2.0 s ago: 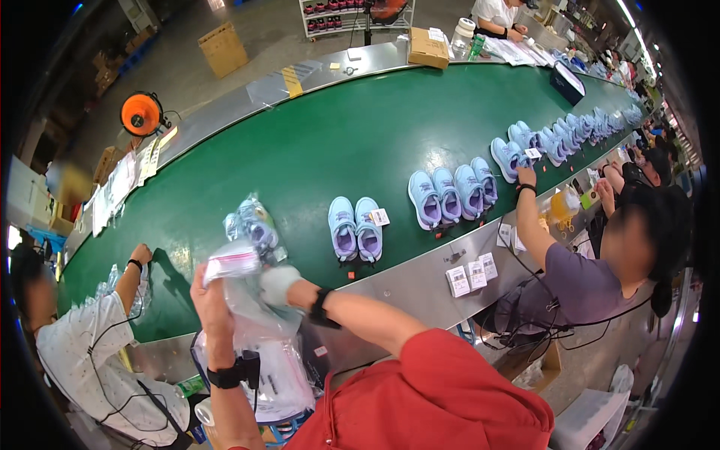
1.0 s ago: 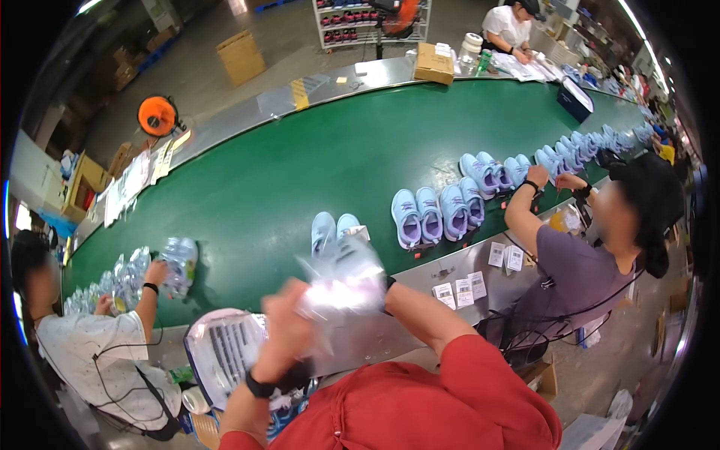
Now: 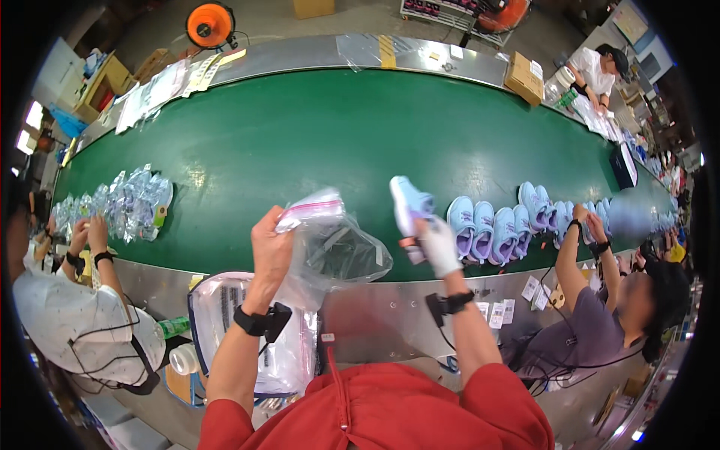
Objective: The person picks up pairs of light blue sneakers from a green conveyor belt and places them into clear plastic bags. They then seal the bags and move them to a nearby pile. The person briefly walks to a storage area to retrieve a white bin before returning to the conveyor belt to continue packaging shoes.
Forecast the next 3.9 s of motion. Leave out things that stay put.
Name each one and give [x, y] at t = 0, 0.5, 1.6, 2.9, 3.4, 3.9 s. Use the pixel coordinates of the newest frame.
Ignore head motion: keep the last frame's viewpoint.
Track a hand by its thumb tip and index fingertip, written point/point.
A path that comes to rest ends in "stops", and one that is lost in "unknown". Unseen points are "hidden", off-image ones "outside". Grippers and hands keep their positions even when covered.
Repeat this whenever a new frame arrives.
bunch of clear plastic bags: [324, 231] [411, 248] [330, 260] [400, 231] [391, 256] [407, 251]
pair of light blue sneakers: [412, 210] [391, 241] [333, 190] [377, 197] stops
pair of light blue sneakers: [471, 228] [471, 228] [471, 228] [471, 228] [454, 227] [514, 239]
left hand: [295, 219]/[291, 228] [421, 255]/[424, 253] [321, 252]/[321, 242] [360, 228]/[364, 209] [356, 242]/[355, 246] [383, 220]/[380, 224]
right hand: [416, 224]/[413, 225] [402, 305]/[412, 295] [295, 240]/[293, 236] [403, 295]/[398, 285] [424, 260]/[435, 247] [559, 254]/[521, 243]

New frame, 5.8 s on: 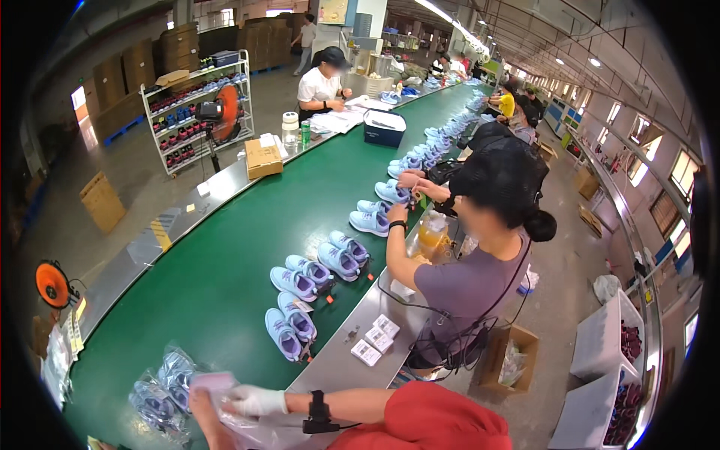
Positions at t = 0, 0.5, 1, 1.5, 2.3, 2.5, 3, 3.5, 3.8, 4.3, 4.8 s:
bunch of clear plastic bags: [231, 407] [256, 370] [213, 408] [235, 393] [231, 382] [240, 373] [258, 373] [235, 381] [206, 403] [244, 369] [312, 365]
pair of light blue sneakers: [290, 326] [290, 326] [290, 326] [280, 328] [270, 324] [270, 374] [251, 378] [233, 366] [187, 360] stops
left hand: [189, 395]/[191, 388] [253, 382]/[251, 376] [179, 411]/[178, 407] [201, 395]/[202, 399] [205, 377]/[206, 378] [231, 365]/[229, 359] [277, 363]/[281, 354] [235, 389]/[230, 382] [194, 399]/[191, 392] [196, 372]/[199, 369] [305, 378]/[305, 378]
right hand: [229, 406]/[229, 409] [258, 390]/[243, 379] [259, 406]/[251, 398] [293, 365]/[296, 354] [311, 312]/[291, 324] [295, 380]/[294, 369] [281, 403]/[272, 398] [226, 392]/[221, 390] [227, 419]/[230, 415] [283, 346]/[283, 336] [286, 363]/[277, 360]

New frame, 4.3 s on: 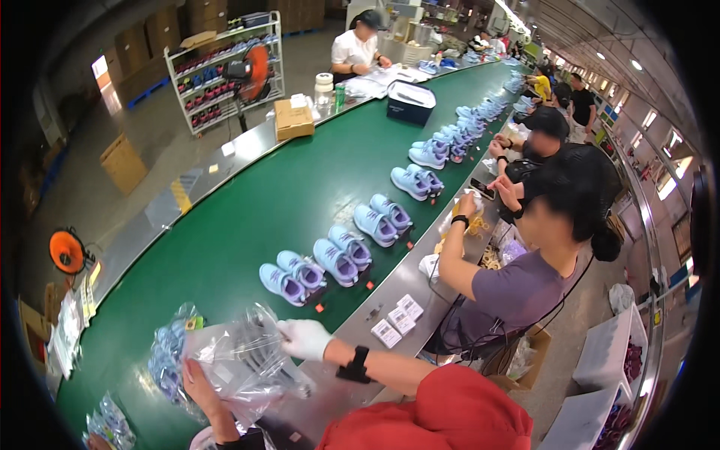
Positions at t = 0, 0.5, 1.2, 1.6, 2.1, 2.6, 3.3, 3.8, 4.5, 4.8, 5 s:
bunch of clear plastic bags: [238, 362] [307, 366] [238, 368] [244, 355] [261, 335] [272, 350] [243, 356] [232, 363] [316, 344] [292, 358] [258, 341]
pair of light blue sneakers: [292, 277] [292, 277] [287, 281] [272, 272] [264, 336] [275, 354] [230, 343] [207, 329] stops
left hand: [191, 361]/[196, 357] [294, 386]/[295, 385] [201, 365]/[203, 361] [202, 346]/[206, 344] [258, 328]/[258, 324] [284, 365]/[288, 358] [236, 368]/[233, 368] [217, 359]/[217, 354] [323, 353]/[323, 347] [268, 363]/[269, 361] [233, 343]/[236, 344]
right hand: [281, 343]/[282, 332] [284, 358]/[275, 353] [295, 315]/[297, 303] [290, 279]/[293, 289] [305, 375]/[307, 366] [285, 391]/[282, 382] [227, 367]/[217, 360] [261, 375]/[266, 378] [305, 351]/[295, 343] [292, 364]/[289, 358] [291, 358]/[284, 353]

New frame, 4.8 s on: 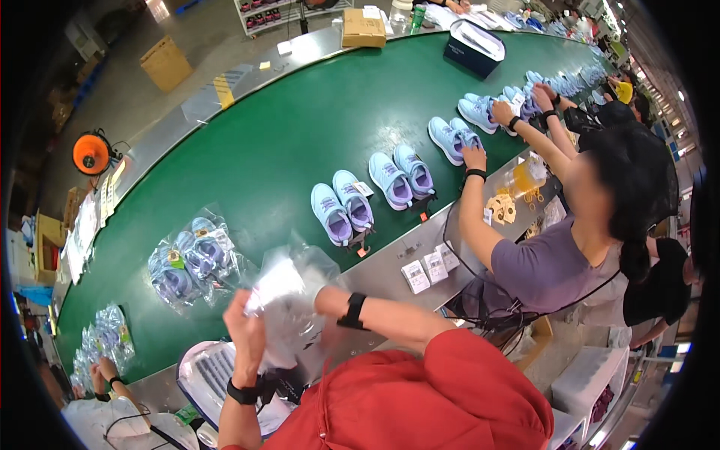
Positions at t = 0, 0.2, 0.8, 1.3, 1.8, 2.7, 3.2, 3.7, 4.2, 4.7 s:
bunch of clear plastic bags: [287, 295] [252, 274] [279, 257] [302, 265] [363, 291] [281, 284] [315, 258] [373, 248] [325, 238] [357, 230]
pair of light blue sneakers: [342, 206] [342, 206] [346, 204] [324, 270] [357, 265] [268, 198] [271, 204] stops
left hand: [257, 301]/[259, 298] [225, 273]/[228, 275] [241, 259]/[241, 261] [290, 256]/[293, 256] [339, 286]/[351, 276] [269, 285]/[266, 276] [287, 242]/[293, 233] [404, 282]/[409, 265] [284, 238]/[285, 239] [321, 223]/[322, 227]
right hand: [288, 298]/[286, 290] [282, 300]/[277, 291] [348, 231]/[355, 220] [345, 296]/[352, 281] [340, 339]/[342, 332] [270, 226]/[268, 217] [334, 271]/[331, 279] [351, 252]/[339, 246] [374, 258]/[360, 253] [394, 204]/[401, 194]

